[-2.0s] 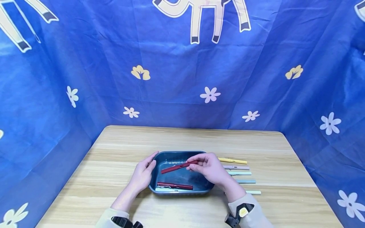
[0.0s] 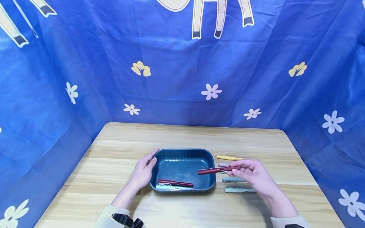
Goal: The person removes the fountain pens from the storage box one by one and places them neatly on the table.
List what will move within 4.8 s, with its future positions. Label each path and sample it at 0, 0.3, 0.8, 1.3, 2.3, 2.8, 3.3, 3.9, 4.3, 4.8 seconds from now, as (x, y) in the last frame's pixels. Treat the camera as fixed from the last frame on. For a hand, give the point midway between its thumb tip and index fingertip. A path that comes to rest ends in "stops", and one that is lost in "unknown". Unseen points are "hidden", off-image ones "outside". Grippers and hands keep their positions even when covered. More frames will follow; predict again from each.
dark red fountain pen: (220, 170) (227, 172) (236, 179) (243, 186) (247, 197) stops
right hand: (222, 170) (230, 173) (239, 181) (246, 188) (247, 199) (247, 199) (246, 197) (245, 185) (237, 178) (213, 171)

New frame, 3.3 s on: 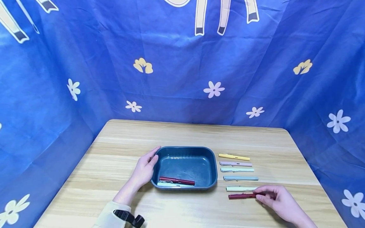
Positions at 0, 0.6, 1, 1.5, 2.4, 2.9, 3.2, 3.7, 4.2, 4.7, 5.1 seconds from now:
dark red fountain pen: (177, 181) (177, 181) (177, 181) (177, 181) (177, 181) (177, 181) (177, 180) (175, 176) (174, 172) (174, 170) (175, 168)
right hand: (247, 196) (246, 184) (239, 177) (214, 170) (176, 175) (175, 182) (176, 182) (172, 177) (171, 171) (171, 168) (173, 165)

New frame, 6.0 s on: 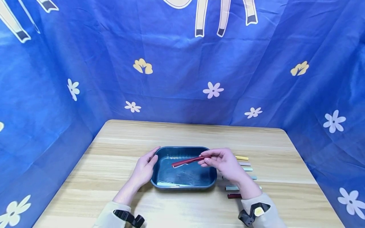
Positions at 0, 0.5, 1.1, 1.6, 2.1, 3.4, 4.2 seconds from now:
dark red fountain pen: (192, 160) (206, 159) (218, 164) (227, 172) (238, 182) (250, 202) (249, 203)
right hand: (193, 158) (207, 157) (220, 164) (230, 172) (242, 182) (254, 203) (250, 203)

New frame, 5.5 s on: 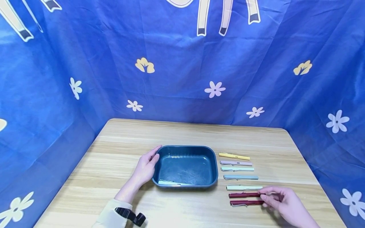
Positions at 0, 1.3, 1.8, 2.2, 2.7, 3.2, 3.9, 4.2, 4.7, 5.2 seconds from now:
pale mint fountain pen: (175, 184) (175, 184) (175, 184) (175, 184) (175, 184) (175, 184) (176, 183) (176, 182) (176, 176) (175, 173)
right hand: (252, 196) (192, 169) (175, 168) (170, 174) (169, 181) (169, 183) (170, 184) (170, 180) (169, 177) (169, 171)

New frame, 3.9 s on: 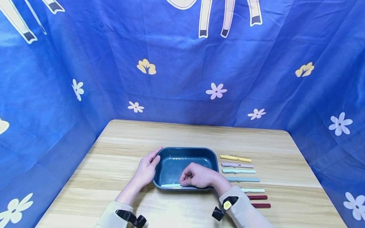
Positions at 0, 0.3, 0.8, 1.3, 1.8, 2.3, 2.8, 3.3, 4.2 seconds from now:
pale mint fountain pen: (177, 185) (177, 184) (177, 178) (176, 175) (180, 170) (188, 166) (200, 167) (213, 171) (237, 188)
right hand: (171, 186) (171, 182) (170, 179) (170, 173) (175, 168) (185, 165) (198, 165) (212, 170) (238, 188)

